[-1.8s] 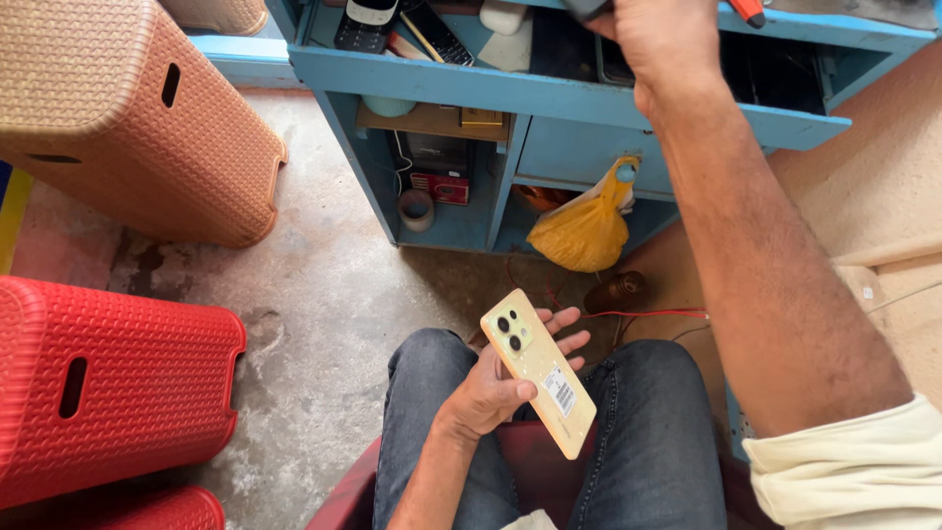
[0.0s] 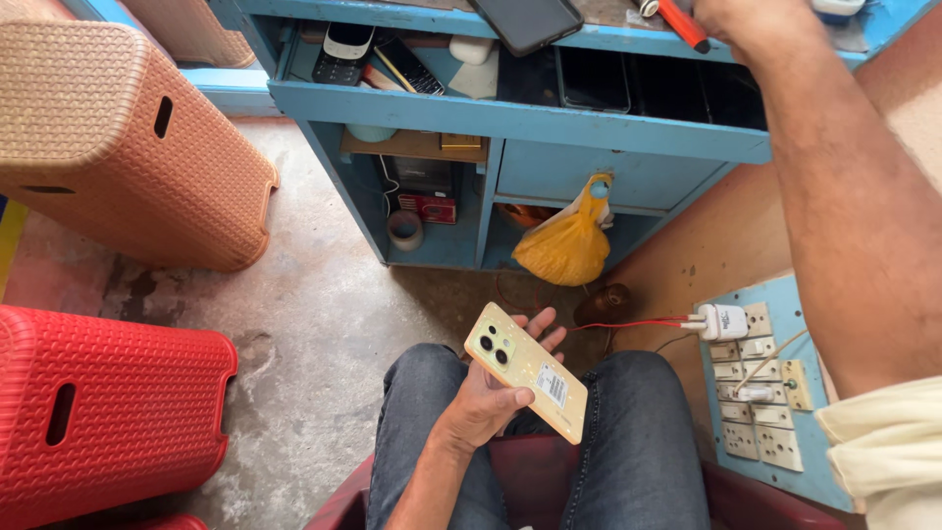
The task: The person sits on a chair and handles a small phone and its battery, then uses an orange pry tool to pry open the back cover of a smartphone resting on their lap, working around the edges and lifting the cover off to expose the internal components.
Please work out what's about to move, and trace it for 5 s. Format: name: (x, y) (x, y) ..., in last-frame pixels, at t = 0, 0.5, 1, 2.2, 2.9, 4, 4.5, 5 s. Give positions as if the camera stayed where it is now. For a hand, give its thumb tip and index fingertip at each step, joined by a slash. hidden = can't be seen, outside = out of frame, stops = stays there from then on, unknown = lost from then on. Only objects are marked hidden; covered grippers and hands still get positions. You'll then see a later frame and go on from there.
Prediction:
gold smartphone: (527, 371) (526, 367) (525, 368) (558, 413) stops
orange utility knife: (679, 21) (668, 16) (677, 267) (683, 448) (635, 475) (637, 465) (637, 463) (635, 457)
left hand: (531, 394)/(529, 314) (533, 386)/(528, 308) (536, 403)/(511, 314) (562, 461)/(560, 379) (568, 458)/(577, 373) stops

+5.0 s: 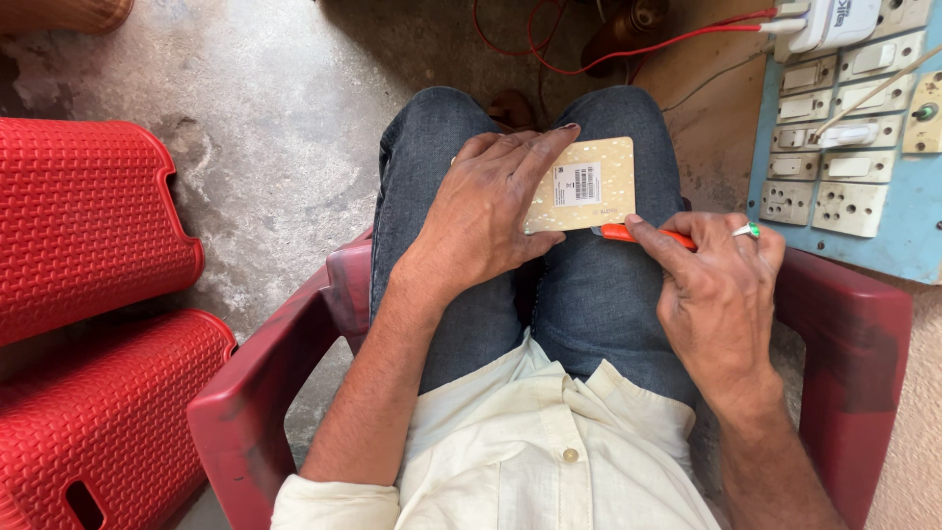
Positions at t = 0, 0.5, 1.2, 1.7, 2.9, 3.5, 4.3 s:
orange utility knife: (645, 236) (644, 231) (650, 232) (657, 234) (682, 237) (685, 233) (674, 248)
right hand: (674, 257)/(631, 223) (675, 250)/(630, 219) (686, 258)/(639, 221) (687, 255)/(648, 223) (698, 257)/(673, 229) (712, 256)/(677, 225) (686, 266)/(670, 237)

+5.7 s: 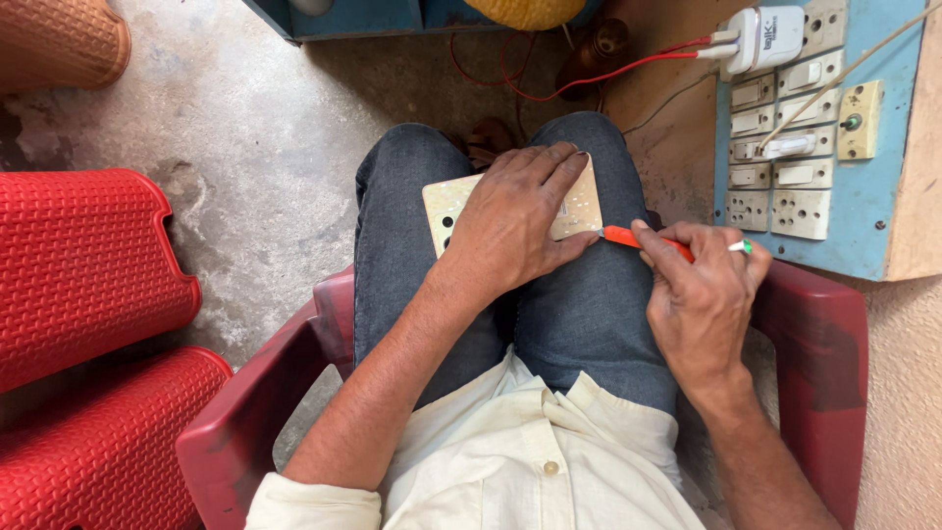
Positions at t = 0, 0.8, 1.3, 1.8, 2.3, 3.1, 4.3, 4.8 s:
orange utility knife: (648, 243) (644, 237) (644, 237) (645, 232) (643, 228) (641, 221) (639, 206) (638, 200)
left hand: (590, 239)/(581, 152) (589, 240)/(581, 154) (590, 241)/(585, 144) (592, 242)/(586, 138) (598, 238)/(591, 136) stops
right hand: (656, 259)/(637, 229) (650, 250)/(637, 224) (645, 249)/(640, 222) (639, 244)/(636, 216) (652, 238)/(638, 214) (643, 233)/(635, 208) (642, 217)/(633, 194) (640, 211)/(634, 188)

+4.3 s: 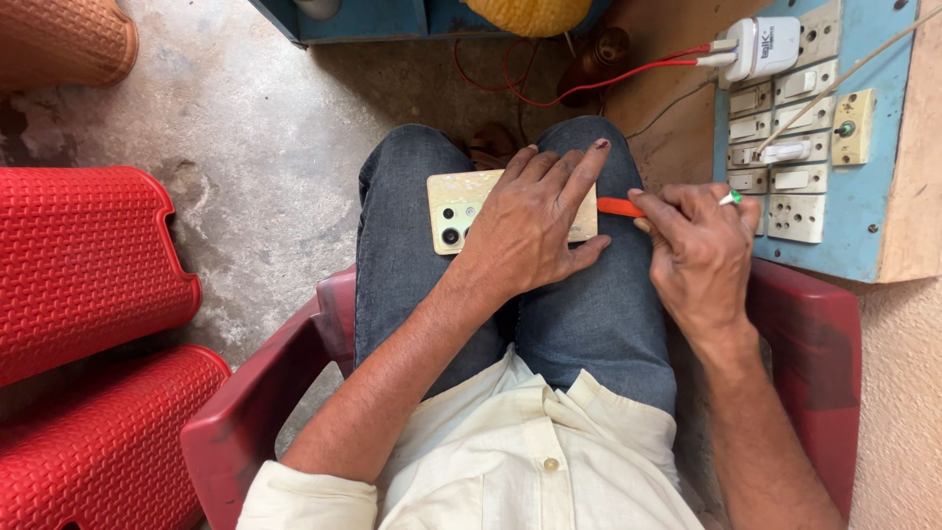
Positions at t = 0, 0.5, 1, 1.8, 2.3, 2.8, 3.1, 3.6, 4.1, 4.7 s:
gold smartphone: (512, 208) (512, 207) (512, 209) (511, 209) (511, 209) (514, 208) (514, 210) (508, 223) (508, 230) (514, 229)
orange utility knife: (639, 209) (638, 204) (638, 200) (636, 192) (637, 185) (639, 183) (647, 187) (655, 185) (647, 246) (650, 259)
left hand: (601, 243)/(597, 138) (600, 245)/(600, 138) (600, 245)/(599, 138) (599, 245)/(600, 137) (598, 246)/(601, 137) (601, 252)/(597, 145) (601, 252)/(595, 163) (583, 279)/(598, 194) (581, 288)/(597, 231) (583, 285)/(600, 231)
right hand: (642, 220)/(633, 197) (640, 214)/(634, 191) (634, 211)/(635, 184) (634, 204)/(632, 177) (635, 201)/(632, 170) (642, 198)/(638, 176) (650, 202)/(654, 176) (641, 208)/(640, 184) (649, 269)/(647, 218) (670, 283)/(659, 251)

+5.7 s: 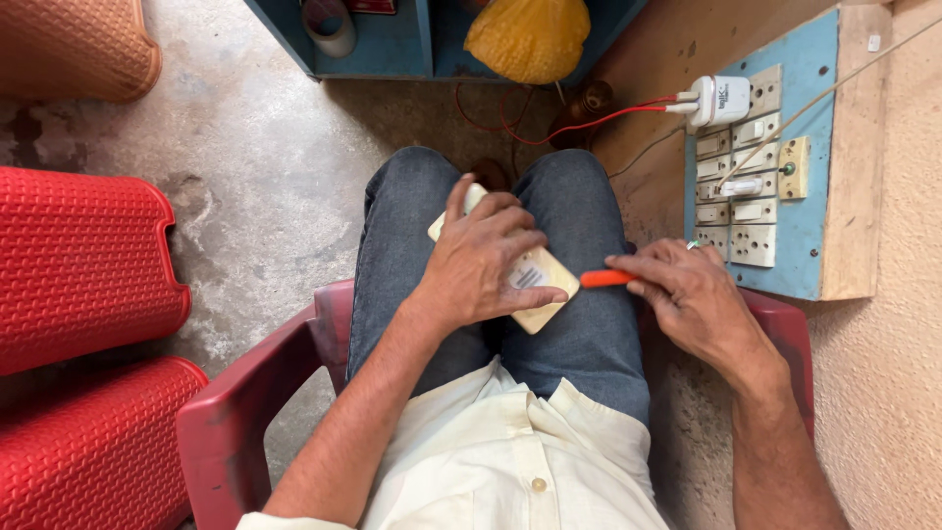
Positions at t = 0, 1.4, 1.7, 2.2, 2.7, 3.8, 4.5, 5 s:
gold smartphone: (503, 258) (519, 235) (519, 234) (520, 236) (518, 236) (520, 234) (522, 225) (535, 228)
orange utility knife: (620, 277) (592, 307) (590, 301) (590, 291) (587, 284) (589, 257) (590, 254) (596, 253)
left hand: (558, 297)/(537, 243) (568, 182)/(566, 144) (568, 181)/(567, 147) (567, 182)/(567, 145) (567, 184)/(570, 143) (549, 177)/(560, 119) (557, 256)/(492, 169) (553, 265)/(506, 171)
right hand: (634, 286)/(611, 262) (598, 321)/(592, 291) (604, 314)/(592, 287) (605, 304)/(593, 280) (596, 297)/(590, 272) (590, 271)/(595, 243) (588, 264)/(592, 239) (603, 268)/(601, 244)

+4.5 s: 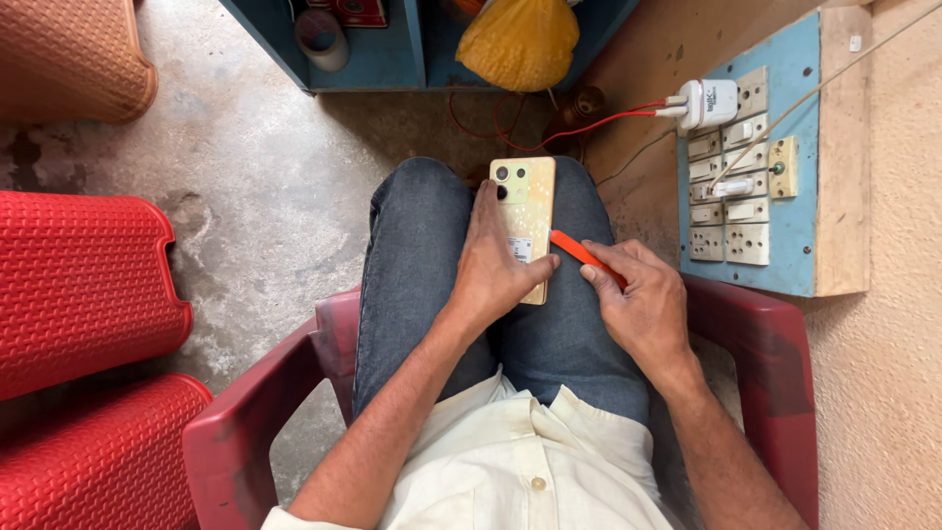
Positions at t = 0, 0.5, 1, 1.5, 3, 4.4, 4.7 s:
gold smartphone: (520, 231) (532, 234) (536, 235) (540, 234) (545, 239) (501, 236) (507, 241)
orange utility knife: (587, 258) (594, 257) (600, 249) (607, 239) (632, 228) (624, 277) (628, 275)
left hand: (555, 261)/(488, 177) (552, 270)/(501, 179) (550, 270)/(507, 184) (551, 277)/(513, 184) (545, 287)/(530, 186) (510, 271)/(543, 216) (537, 275)/(548, 217)
right hand: (586, 268)/(589, 242) (601, 271)/(598, 247) (606, 265)/(605, 240) (614, 255)/(616, 231) (635, 249)/(641, 221) (640, 304)/(636, 265) (643, 305)/(643, 273)

